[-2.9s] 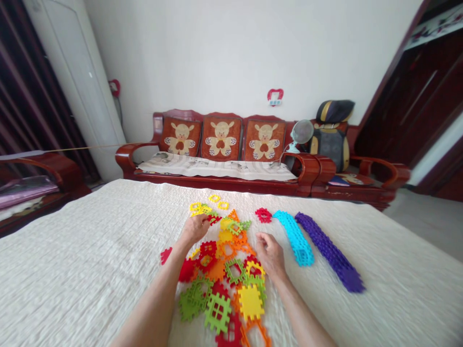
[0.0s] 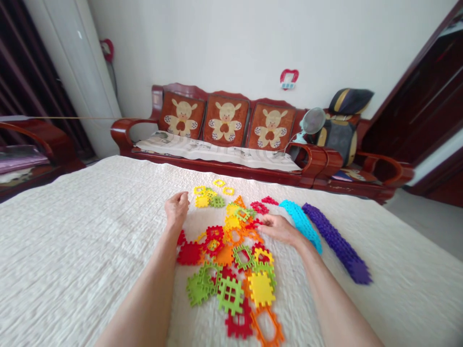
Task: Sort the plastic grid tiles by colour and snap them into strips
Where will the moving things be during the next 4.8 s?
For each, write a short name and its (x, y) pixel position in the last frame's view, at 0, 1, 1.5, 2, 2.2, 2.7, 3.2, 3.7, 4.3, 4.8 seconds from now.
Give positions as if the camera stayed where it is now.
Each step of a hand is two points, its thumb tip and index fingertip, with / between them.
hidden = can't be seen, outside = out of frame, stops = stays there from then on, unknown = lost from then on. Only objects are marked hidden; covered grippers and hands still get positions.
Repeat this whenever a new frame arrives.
red open-centre grid tile: (255, 225) (267, 228) (266, 228) (269, 205) (270, 198) (268, 197) (270, 200) (268, 199) stops
left hand: (187, 194)/(190, 196) (174, 194)/(177, 195) (173, 198)/(174, 195) (174, 198)/(176, 195) (175, 198)/(176, 195) (178, 199)/(179, 196) stops
right hand: (261, 227)/(262, 230) (264, 237)/(266, 234) (264, 236)/(266, 232) unknown

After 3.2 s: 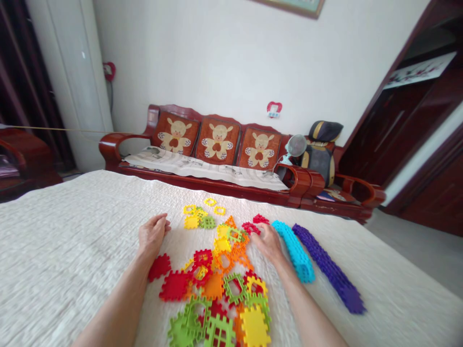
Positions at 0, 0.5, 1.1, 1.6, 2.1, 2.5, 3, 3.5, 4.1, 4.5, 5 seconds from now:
red open-centre grid tile: (261, 221) (259, 218) (257, 220) (257, 219) (258, 219) (258, 220) (258, 218) (257, 228) (260, 235) (261, 234) (263, 229)
right hand: (256, 232)/(257, 225) (261, 224)/(255, 211) (259, 224)/(253, 216) (258, 224)/(253, 217) (260, 224)/(253, 216) (259, 222)/(253, 216) (258, 220)/(254, 215) (251, 234)/(249, 222) (258, 241)/(253, 230) (259, 241)/(254, 227) (266, 236)/(259, 220)

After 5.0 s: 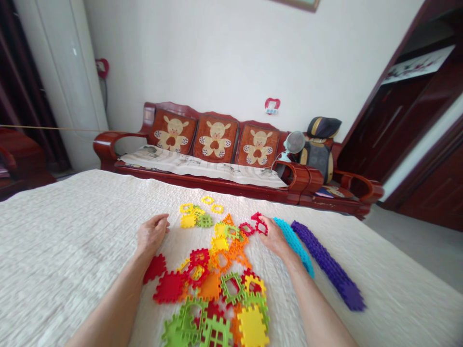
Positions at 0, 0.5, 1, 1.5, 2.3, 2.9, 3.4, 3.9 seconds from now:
red round-hole grid tile: (247, 228) (247, 228) (247, 228) (248, 229) (262, 221) stops
left hand: (166, 220)/(169, 217) (166, 220)/(169, 217) (166, 220)/(169, 217) (166, 220)/(169, 217) (167, 220)/(170, 217) (167, 220)/(170, 217) (167, 220)/(169, 217) (173, 209)/(176, 204)
right hand: (265, 235)/(257, 218) (265, 226)/(256, 212) (263, 230)/(257, 217) (249, 236)/(248, 226) (260, 226)/(264, 218) (260, 227)/(265, 220) (259, 227)/(265, 220) (259, 227)/(259, 222)

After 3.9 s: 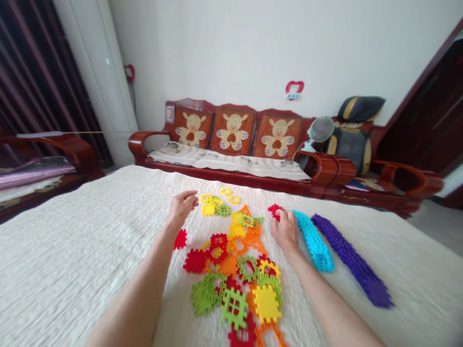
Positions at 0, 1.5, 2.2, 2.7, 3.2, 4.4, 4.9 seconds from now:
red window grid tile: (266, 266) (266, 266) (266, 266) (266, 266) (266, 266) (262, 256) (263, 256)
solid red square tile: (179, 239) (216, 257) (210, 249) (213, 250) (217, 246) stops
left hand: (194, 198)/(197, 194) (211, 238)/(214, 234) (206, 243)/(213, 237) (207, 243)/(213, 236) (206, 235)/(212, 230) stops
right hand: (275, 218)/(275, 213) (269, 258)/(266, 252) (270, 256)/(266, 252) (279, 247)/(274, 245) (279, 250)/(274, 248) (272, 270)/(267, 247) (266, 264)/(265, 247)

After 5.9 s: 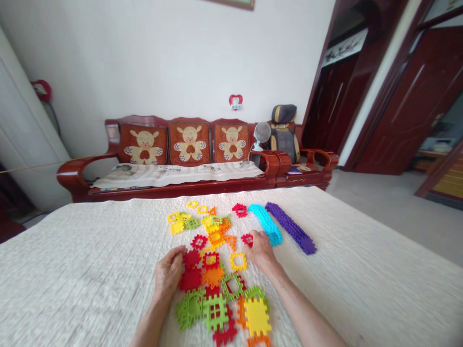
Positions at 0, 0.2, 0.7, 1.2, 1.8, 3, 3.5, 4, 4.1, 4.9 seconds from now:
red window grid tile: (248, 239) (242, 219) (241, 213) stops
red window grid tile: (199, 242) (199, 242) (199, 242) (199, 242) (199, 242) (201, 233) (239, 233) (240, 233) stops
right hand: (248, 242)/(248, 236) (242, 227)/(244, 217) (241, 216)/(245, 208) (241, 217)/(244, 209) (239, 216)/(240, 207) (208, 230)/(208, 230) (249, 235)/(241, 228) (241, 237)/(240, 225) (244, 237)/(239, 224) (240, 232)/(246, 220)

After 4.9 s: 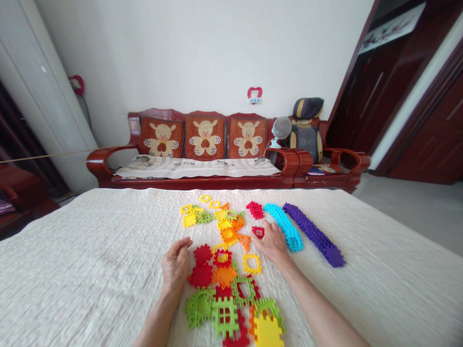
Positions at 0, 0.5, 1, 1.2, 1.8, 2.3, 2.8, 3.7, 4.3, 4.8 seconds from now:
red window grid tile: (258, 232) (257, 232) (258, 215) (258, 216) (258, 216) (258, 217) (258, 217) (258, 217) hidden hidden
red square frame tile: (222, 258) (222, 258) (222, 258) (222, 258) (222, 258) (222, 258) (224, 251) (258, 236) (258, 217) (259, 217)
right hand: (254, 233)/(261, 221) (256, 236)/(259, 227) (256, 218)/(262, 209) (257, 219)/(263, 210) (256, 220)/(262, 211) (241, 240)/(237, 233) (230, 257)/(223, 253) (253, 237)/(260, 224) (256, 223)/(261, 211) (258, 221)/(262, 212)

